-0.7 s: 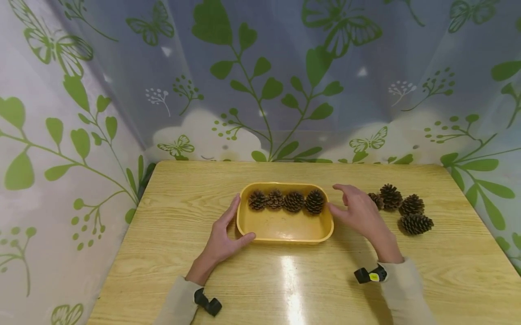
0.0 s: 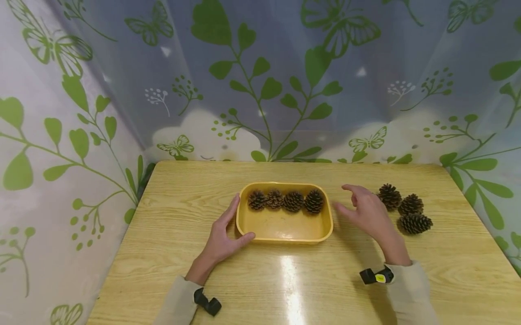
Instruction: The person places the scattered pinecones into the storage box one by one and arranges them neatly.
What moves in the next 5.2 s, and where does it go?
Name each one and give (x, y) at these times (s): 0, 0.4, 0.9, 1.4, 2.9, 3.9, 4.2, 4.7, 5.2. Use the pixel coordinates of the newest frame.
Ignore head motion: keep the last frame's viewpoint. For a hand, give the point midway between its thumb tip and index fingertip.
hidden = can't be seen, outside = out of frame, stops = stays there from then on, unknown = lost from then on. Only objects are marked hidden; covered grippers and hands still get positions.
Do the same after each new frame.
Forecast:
small round brown pinecone: (371, 202) (371, 202) (371, 202) (373, 202) (367, 204) (363, 202) (363, 202) (360, 202) (356, 200)
right hand: (333, 194) (347, 192) (364, 194) (367, 199) (361, 201) (357, 199) (357, 199) (354, 198) (350, 196)

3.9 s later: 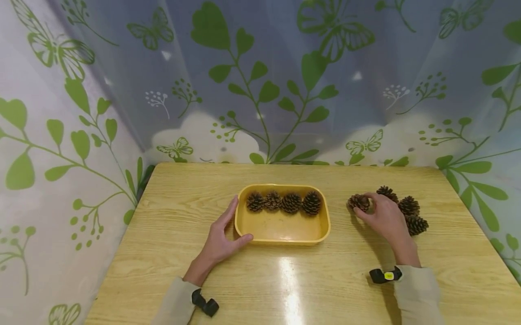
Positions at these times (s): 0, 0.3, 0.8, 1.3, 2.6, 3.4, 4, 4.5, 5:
small round brown pinecone: (360, 203) (359, 203) (357, 203) (353, 201) (333, 204) (311, 214) (289, 219) (275, 222) (262, 222)
right hand: (354, 201) (354, 200) (351, 199) (347, 198) (329, 202) (308, 211) (286, 215) (272, 217) (258, 219)

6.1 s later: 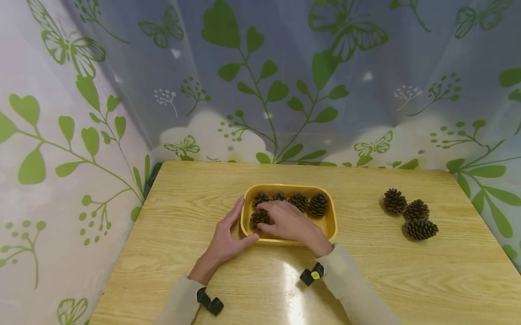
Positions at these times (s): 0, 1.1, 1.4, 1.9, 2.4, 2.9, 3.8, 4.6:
right hand: (257, 214) (284, 208) (290, 208) (303, 207) (318, 201) (334, 195) (360, 191) (383, 192)

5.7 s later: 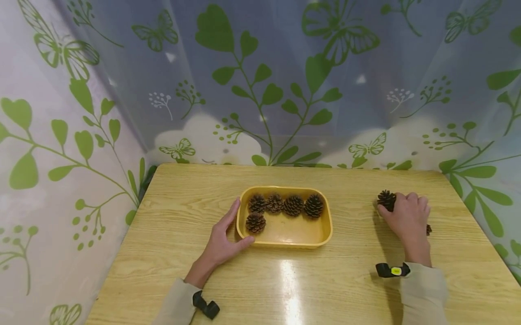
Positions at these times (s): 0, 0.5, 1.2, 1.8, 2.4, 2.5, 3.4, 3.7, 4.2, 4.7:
wide spiky brown pinecone: (388, 200) (384, 202) (379, 201) (369, 196) (365, 195) (363, 195) (351, 195) (346, 195) (340, 196) (329, 197)
right hand: (381, 202) (378, 205) (374, 199) (363, 195) (358, 193) (358, 193) (346, 193) (341, 193) (335, 194) (324, 197)

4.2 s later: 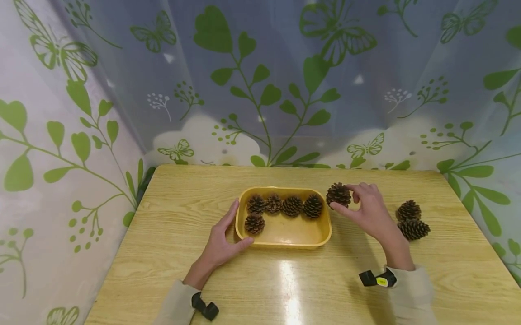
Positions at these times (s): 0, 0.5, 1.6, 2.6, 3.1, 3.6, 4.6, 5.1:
wide spiky brown pinecone: (339, 196) (327, 197) (282, 218) (275, 220) (275, 221) (274, 221) (277, 226) (277, 226)
right hand: (333, 194) (322, 197) (281, 216) (273, 218) (274, 218) (280, 221) (289, 216) (306, 215)

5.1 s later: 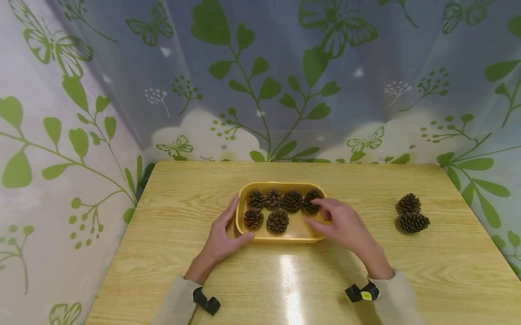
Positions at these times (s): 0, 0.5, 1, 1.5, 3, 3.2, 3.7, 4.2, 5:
right hand: (306, 210) (325, 210) (339, 206) (359, 207) (406, 216) (409, 216) (410, 218) (410, 219) (399, 218)

